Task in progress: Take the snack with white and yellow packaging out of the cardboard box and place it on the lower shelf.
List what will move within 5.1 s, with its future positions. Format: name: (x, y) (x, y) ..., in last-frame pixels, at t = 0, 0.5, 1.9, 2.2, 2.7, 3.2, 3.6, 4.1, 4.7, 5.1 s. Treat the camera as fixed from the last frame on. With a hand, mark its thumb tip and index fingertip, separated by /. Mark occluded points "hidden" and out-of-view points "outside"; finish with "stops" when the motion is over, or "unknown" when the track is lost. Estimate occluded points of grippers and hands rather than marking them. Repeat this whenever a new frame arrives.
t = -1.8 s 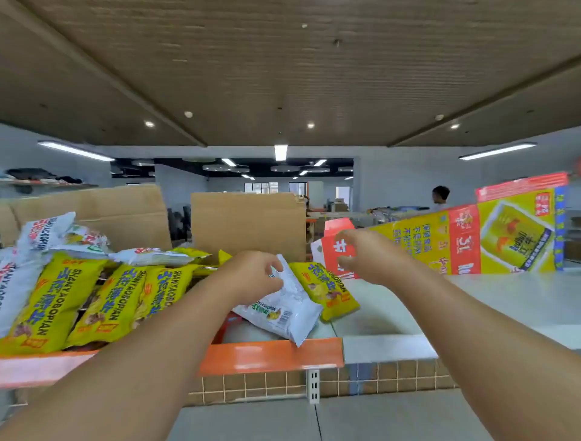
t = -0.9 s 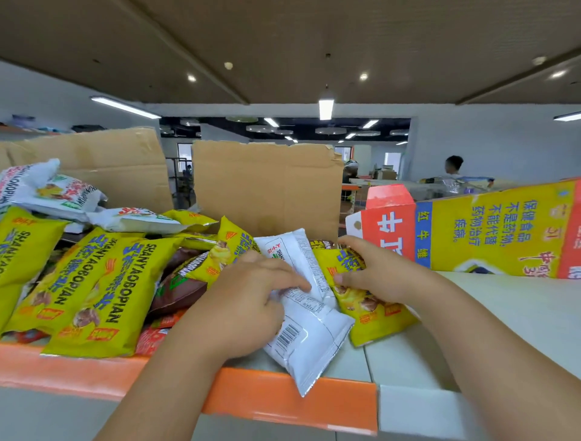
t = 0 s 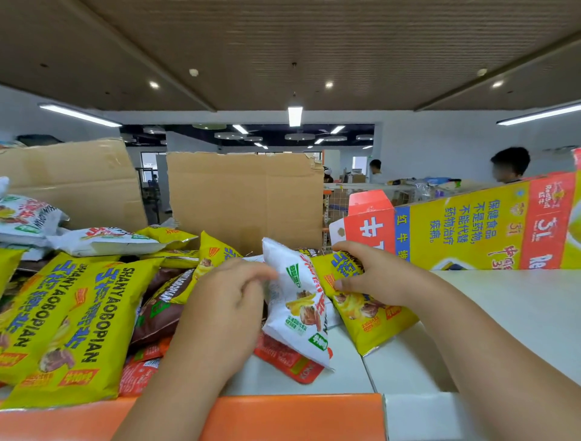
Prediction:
white snack bag: (298, 305) (289, 304) (295, 285) (312, 277) (462, 436) outside hidden outside outside outside
yellow snack bag: (361, 300) (361, 300) (342, 301) (373, 284) outside outside outside outside outside outside
left hand: (252, 280)/(278, 275) (294, 312)/(300, 283) (311, 325)/(315, 267) (318, 331)/(337, 264) outside outside unknown
right hand: (335, 284)/(332, 245) (332, 283)/(330, 247) (345, 317)/(336, 266) (380, 311)/(377, 263) outside/(577, 414) outside unknown

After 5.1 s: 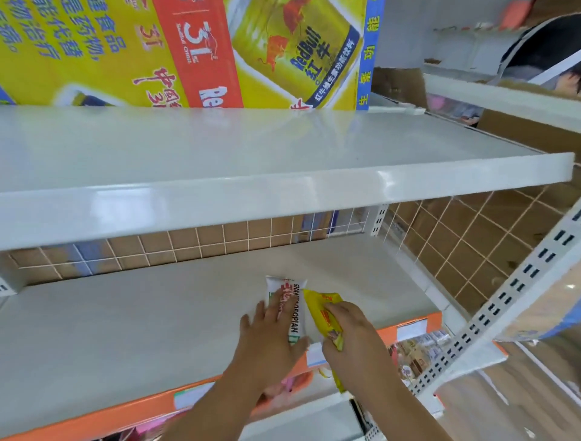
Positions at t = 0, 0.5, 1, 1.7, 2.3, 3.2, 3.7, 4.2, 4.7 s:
white snack bag: (290, 307) (296, 298) (286, 292) (333, 267) (366, 243) (360, 237) (368, 248) stops
yellow snack bag: (325, 318) (234, 282) (206, 311) (253, 287) (314, 266) (314, 267) (301, 266) (190, 279) (181, 268)
left hand: (308, 335)/(291, 292) (209, 337)/(191, 307) (212, 320)/(201, 289) (269, 300)/(262, 271) (327, 277)/(318, 252) (326, 277)/(318, 252) (321, 279)/(309, 256) (211, 291)/(200, 266) (204, 282)/(197, 255)
right hand: (327, 342)/(323, 309) (231, 284)/(231, 257) (246, 318)/(260, 284) (314, 295)/(321, 267) (355, 265)/(350, 241) (353, 262)/(349, 236) (324, 271)/(321, 247) (238, 289)/(242, 268) (214, 291)/(225, 270)

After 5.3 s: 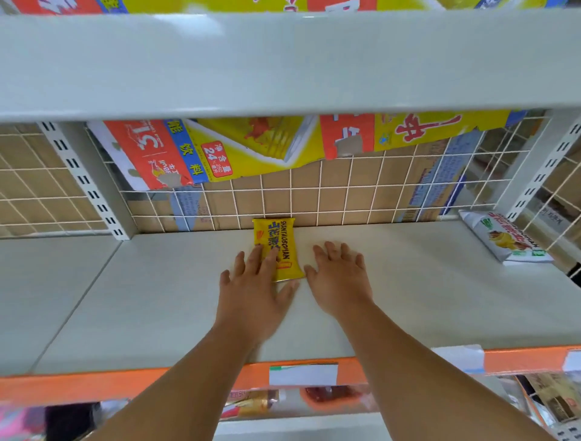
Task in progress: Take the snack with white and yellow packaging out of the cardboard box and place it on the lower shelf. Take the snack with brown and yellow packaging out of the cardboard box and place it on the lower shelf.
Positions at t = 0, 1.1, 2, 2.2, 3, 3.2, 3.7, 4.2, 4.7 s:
left hand: (293, 281)/(272, 249) outside unknown
right hand: (308, 265)/(318, 244) outside/(269, 435) unknown

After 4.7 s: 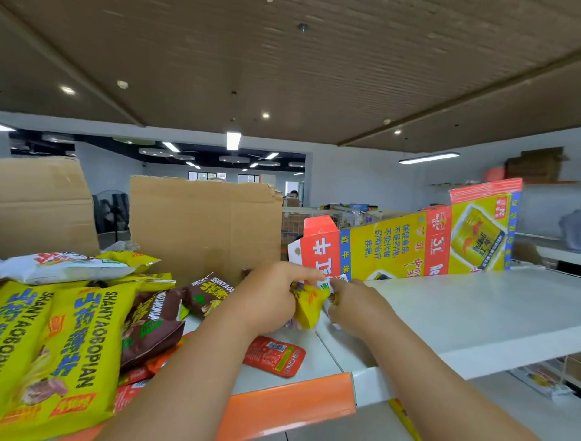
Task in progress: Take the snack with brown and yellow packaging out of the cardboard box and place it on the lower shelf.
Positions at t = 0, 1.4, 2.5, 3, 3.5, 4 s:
white snack bag: (325, 289) (336, 285) outside outside (576, 422) (549, 406)
yellow snack bag: (308, 304) (317, 309) outside outside (518, 432) (496, 417)
left hand: (285, 291)/(327, 274) (306, 329)/(301, 304) outside outside (519, 414)/(476, 382) (518, 437)/(481, 402)
right hand: (330, 305)/(331, 287) (332, 317)/(323, 282) outside outside (580, 434)/(559, 403) (544, 438)/(525, 407)

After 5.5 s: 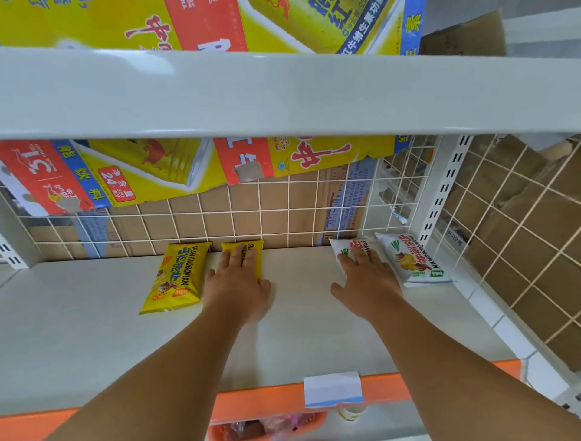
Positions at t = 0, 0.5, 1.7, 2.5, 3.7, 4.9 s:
yellow snack bag: (243, 260) (244, 253) (232, 271) stops
left hand: (263, 275)/(251, 245) (279, 278)/(262, 240) unknown

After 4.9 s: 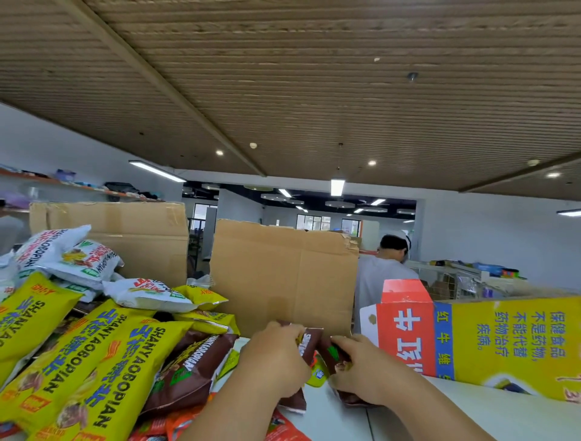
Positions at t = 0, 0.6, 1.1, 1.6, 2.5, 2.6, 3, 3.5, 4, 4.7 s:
brown and yellow snack bag: (300, 364) (311, 345) (342, 335) (386, 397) outside outside outside outside outside outside
brown and yellow snack bag: (340, 368) (345, 365) (365, 375) outside outside outside outside outside outside outside
left hand: (307, 368)/(307, 327) (302, 369)/(308, 339) (326, 364)/(340, 324) (380, 418)/(394, 390) outside outside unknown
right hand: (333, 376)/(328, 339) (346, 370)/(324, 349) (384, 377)/(342, 358) outside/(449, 403) outside outside unknown

